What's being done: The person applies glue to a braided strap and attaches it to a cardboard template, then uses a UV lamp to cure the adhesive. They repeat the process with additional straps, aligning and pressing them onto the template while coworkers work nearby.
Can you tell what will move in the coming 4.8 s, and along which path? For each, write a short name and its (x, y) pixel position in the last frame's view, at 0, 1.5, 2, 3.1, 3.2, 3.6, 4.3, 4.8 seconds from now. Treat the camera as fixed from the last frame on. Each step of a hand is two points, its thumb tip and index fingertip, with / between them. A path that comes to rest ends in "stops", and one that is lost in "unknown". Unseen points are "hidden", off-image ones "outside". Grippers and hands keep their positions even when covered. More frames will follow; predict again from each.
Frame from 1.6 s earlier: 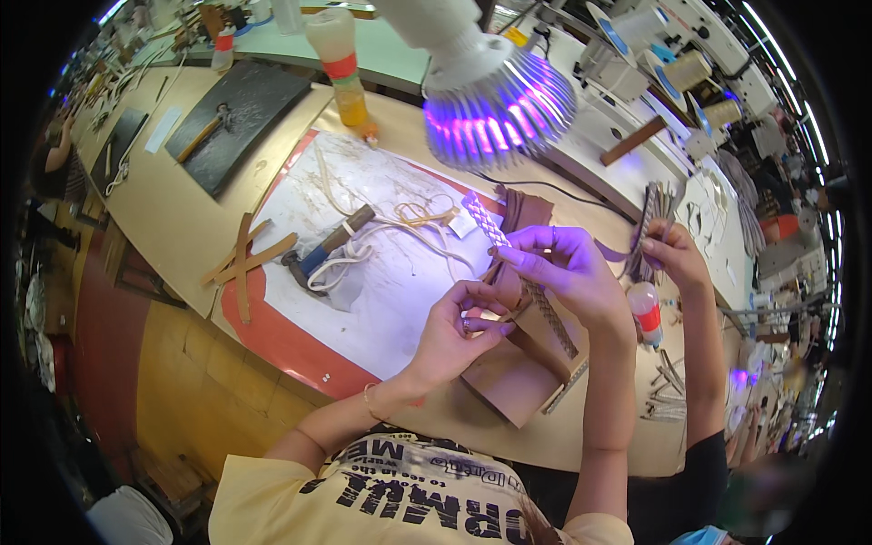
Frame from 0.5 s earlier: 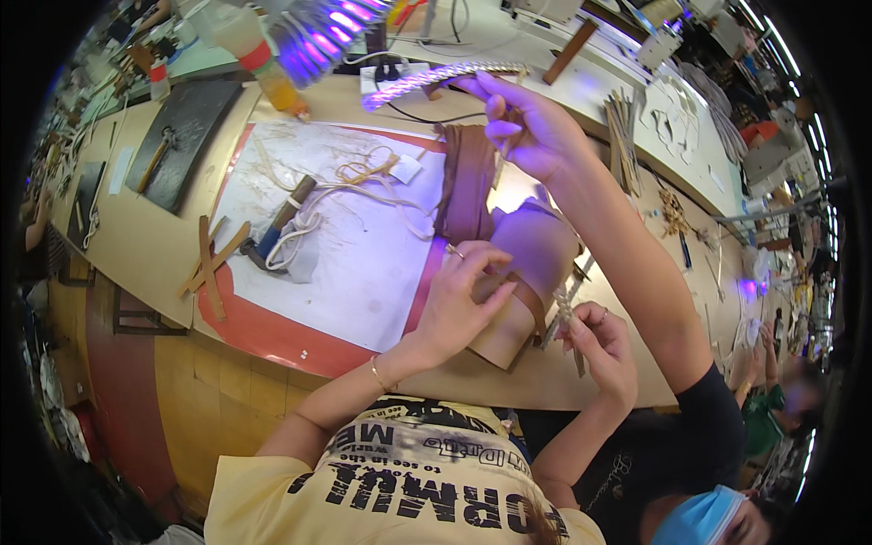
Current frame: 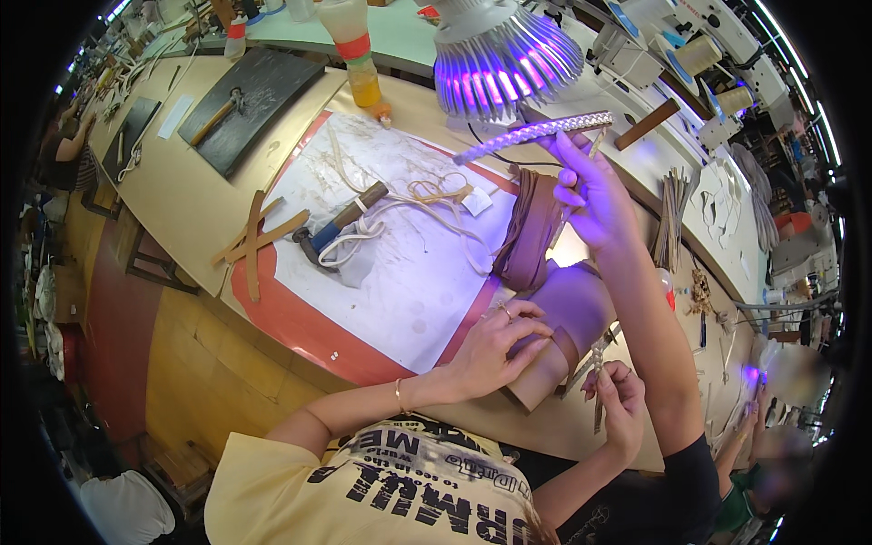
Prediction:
silver braided strap: (598, 379) (600, 372) (600, 356) (601, 334) (588, 327) (608, 351) (627, 365) (600, 339)
brown leather strip: (561, 341) (563, 346) (545, 337) (543, 332) (539, 330) (554, 333) (541, 308) (545, 309)
left hand: (537, 344)/(544, 332) (531, 361)/(543, 327) (510, 406)/(528, 338) (525, 310)/(524, 299) (519, 306)/(518, 297) (536, 298)/(534, 294) (512, 282)/(509, 269) (516, 281)/(518, 270)
right hand: (598, 373)/(591, 378) (607, 376)/(594, 380) (605, 345)/(593, 342) (602, 326)/(586, 324) (592, 324)/(578, 326) (614, 347)/(595, 341) (634, 368)/(619, 366) (603, 339)/(600, 345)

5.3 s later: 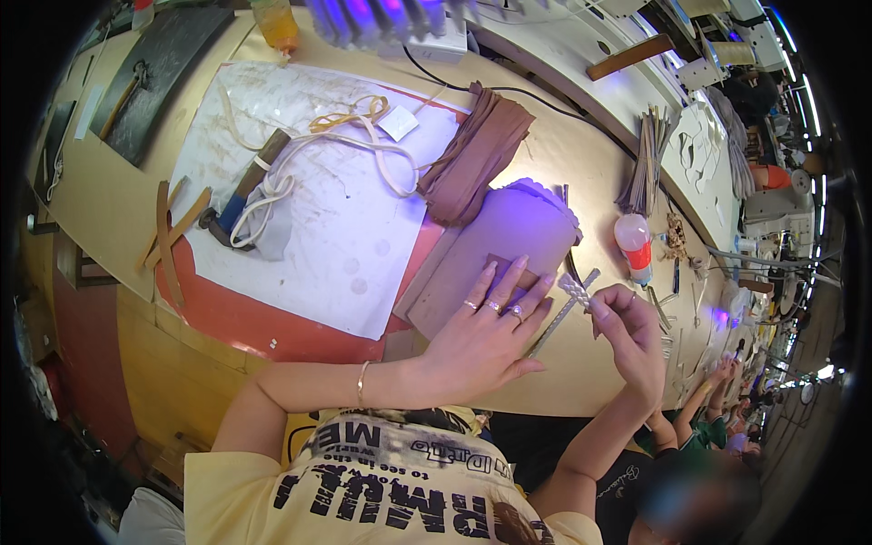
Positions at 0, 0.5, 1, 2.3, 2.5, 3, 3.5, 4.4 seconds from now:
silver braided strap: (587, 302) (535, 269) (534, 269) (489, 222) (485, 207) (514, 206) (533, 205) (536, 214)
brown leather strip: (518, 275) (516, 279) (512, 276) (445, 195) (436, 161) (488, 187) (508, 187) (510, 189)
left hand: (535, 362)/(545, 303) (470, 309)/(471, 287) (468, 306)/(473, 284) (413, 168)/(403, 128) (385, 151)/(365, 104) (460, 167)/(438, 112) (492, 162)/(487, 137) (492, 169)/(456, 144)
right hand: (592, 304)/(587, 311) (537, 264)/(540, 280) (540, 261)/(536, 282) (495, 219)/(473, 214) (489, 193)/(468, 190) (520, 198)/(499, 186) (545, 203)/(518, 206) (543, 210)/(528, 198)

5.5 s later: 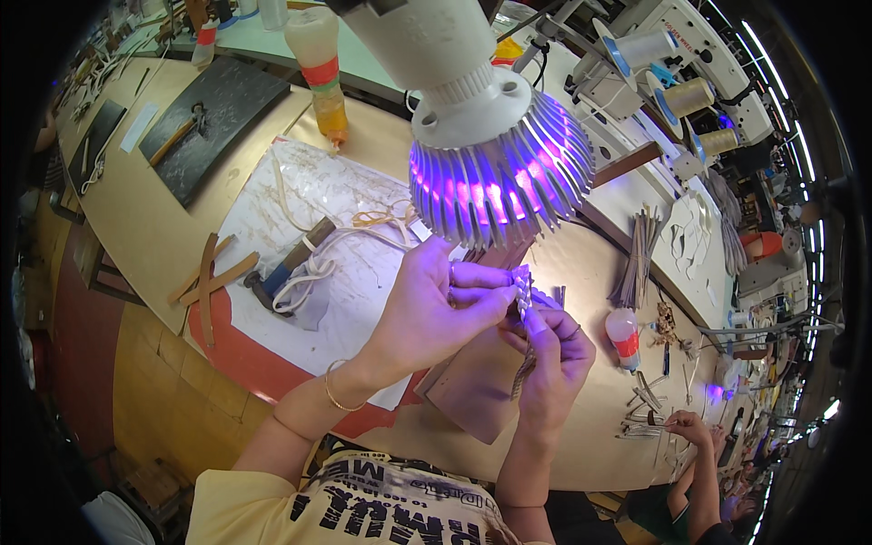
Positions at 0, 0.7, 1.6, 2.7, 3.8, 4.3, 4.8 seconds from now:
silver braided strap: (527, 324) (530, 333) (550, 325) (523, 318) stops
brown leather strip: (514, 311) (513, 316) (500, 284) (501, 305) stops
left hand: (505, 290)/(484, 264) (501, 289)/(487, 246) (483, 278)/(465, 223) (491, 286)/(477, 253) (492, 285)/(481, 240) stops
right hand: (534, 316)/(520, 314) (545, 319)/(519, 316) (560, 324)/(541, 307) (530, 321)/(514, 317) (527, 322)/(511, 323) (519, 327)/(514, 324) (520, 326)/(516, 324)

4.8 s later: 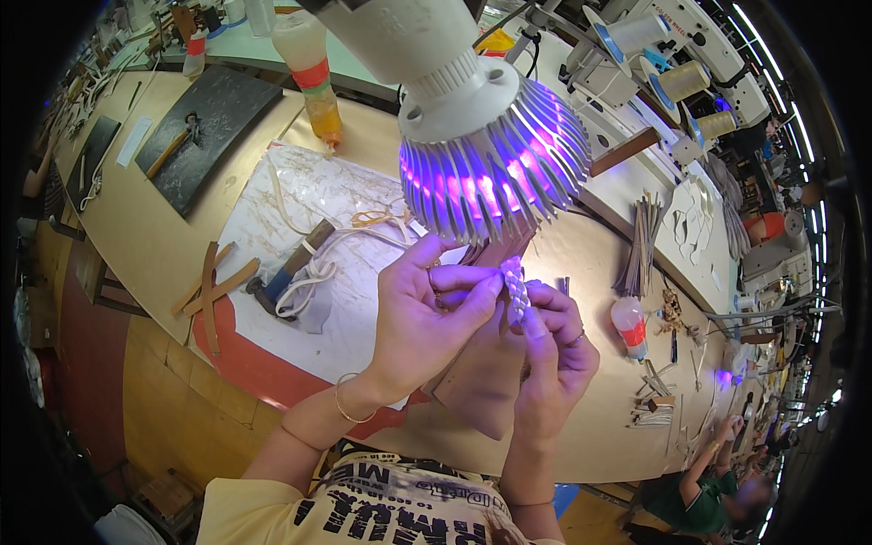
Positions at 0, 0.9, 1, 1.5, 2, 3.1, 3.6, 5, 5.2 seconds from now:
silver braided strap: (522, 311) (520, 311) (519, 314) (514, 319) (534, 341) (539, 377) (531, 368) stops
brown leather strip: (505, 302) (505, 309) (504, 309) (504, 327) (534, 364) (525, 376) (515, 369) stops
left hand: (492, 285)/(480, 231) (490, 285)/(481, 240) (493, 289)/(483, 244) (499, 297)/(472, 233) (507, 298)/(498, 244) (504, 350)/(507, 350) (491, 342)/(491, 338) (484, 394)/(482, 341) (490, 409)/(489, 349)
right hand: (524, 321)/(520, 318) (525, 319)/(518, 315) (523, 323)/(516, 319) (518, 326)/(510, 322) (539, 333)/(527, 332) (537, 368)/(545, 373) (533, 360)/(539, 369) (537, 353)/(537, 334) (544, 361)/(543, 337)

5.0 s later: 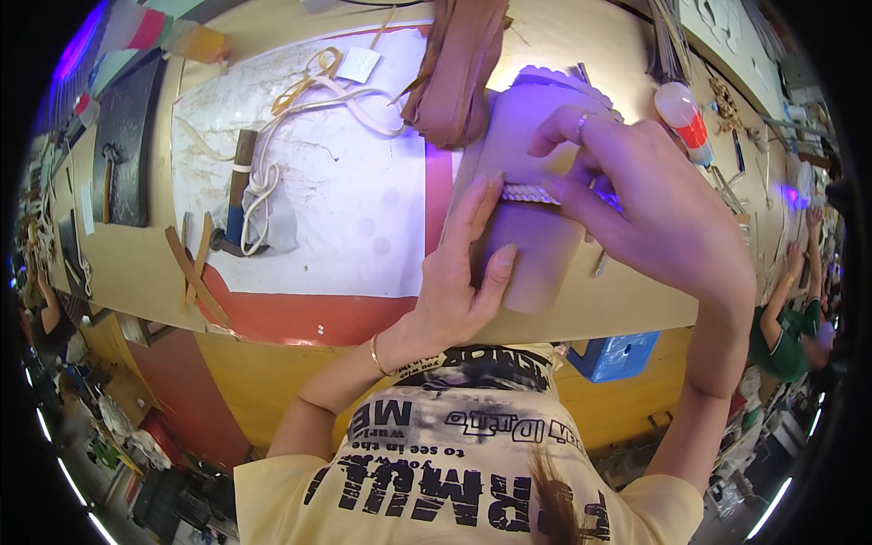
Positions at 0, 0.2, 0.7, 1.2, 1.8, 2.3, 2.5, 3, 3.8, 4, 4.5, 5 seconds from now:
silver braided strap: (565, 199) (564, 203) (592, 219) (583, 227) (571, 219) (574, 200) (569, 207) (568, 218) (579, 234) (599, 232) (616, 234) (612, 242)
brown leather strip: (542, 207) (537, 214) (559, 221) (559, 237) (548, 223) (531, 204) (528, 207) (546, 223) (555, 217) (575, 234) (590, 236) (593, 227)
left hand: (510, 252)/(480, 178) (525, 271)/(495, 186) (548, 345)/(517, 206) (525, 336)/(504, 194) (523, 322)/(502, 206) (578, 327)/(590, 257) (586, 322)/(596, 257) (513, 308)/(492, 227) (531, 304)/(492, 213) (508, 263)/(492, 205) (541, 282)/(541, 217) (557, 308)/(544, 216)
right hand: (563, 176)/(553, 145) (577, 186)/(563, 149) (620, 243)/(625, 196) (614, 251)/(606, 218) (588, 225)/(610, 213) (596, 211)/(612, 188) (597, 214)/(612, 192) (593, 223)/(613, 213) (599, 225)/(613, 226) (632, 236)/(646, 240) (649, 239)/(656, 240) (643, 249)/(649, 250)

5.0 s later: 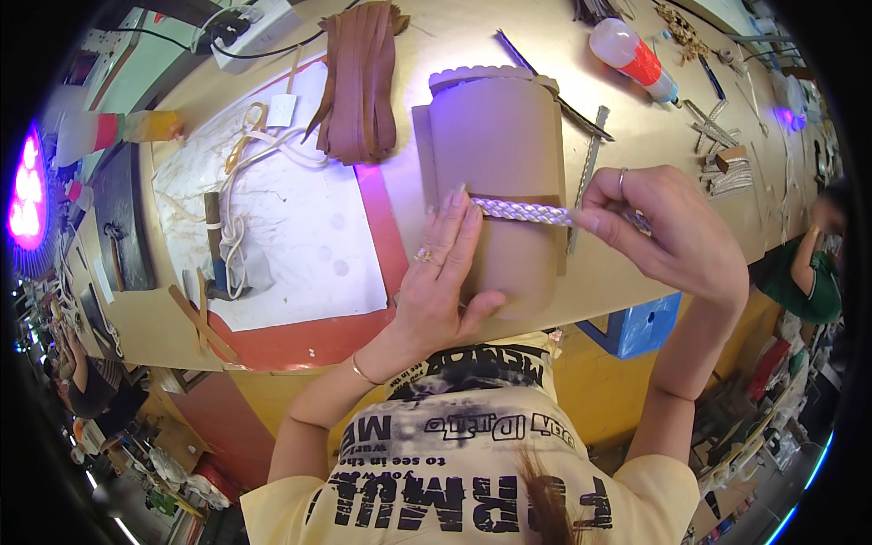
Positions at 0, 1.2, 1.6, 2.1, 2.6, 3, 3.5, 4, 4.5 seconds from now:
silver braided strap: (552, 215) (529, 214) (476, 212) (506, 213) (499, 213) (490, 216) (483, 216) (458, 212) (456, 217)
brown leather strip: (531, 203) (519, 206) (467, 203) (502, 205) (498, 208) (489, 213) (484, 212) (459, 205) (459, 212)
left hand: (513, 299)/(471, 206) (502, 311)/(451, 207) (494, 325)/(430, 217) (512, 325)/(444, 204) unknown
right hand: (586, 215)/(601, 213) (552, 213)/(563, 216) (499, 210)/(513, 210) (534, 213)/(552, 206) (534, 218)/(543, 222) (523, 217)/(532, 225) (518, 214)/(525, 219) (517, 230)/(520, 233) (528, 242)/(537, 227)

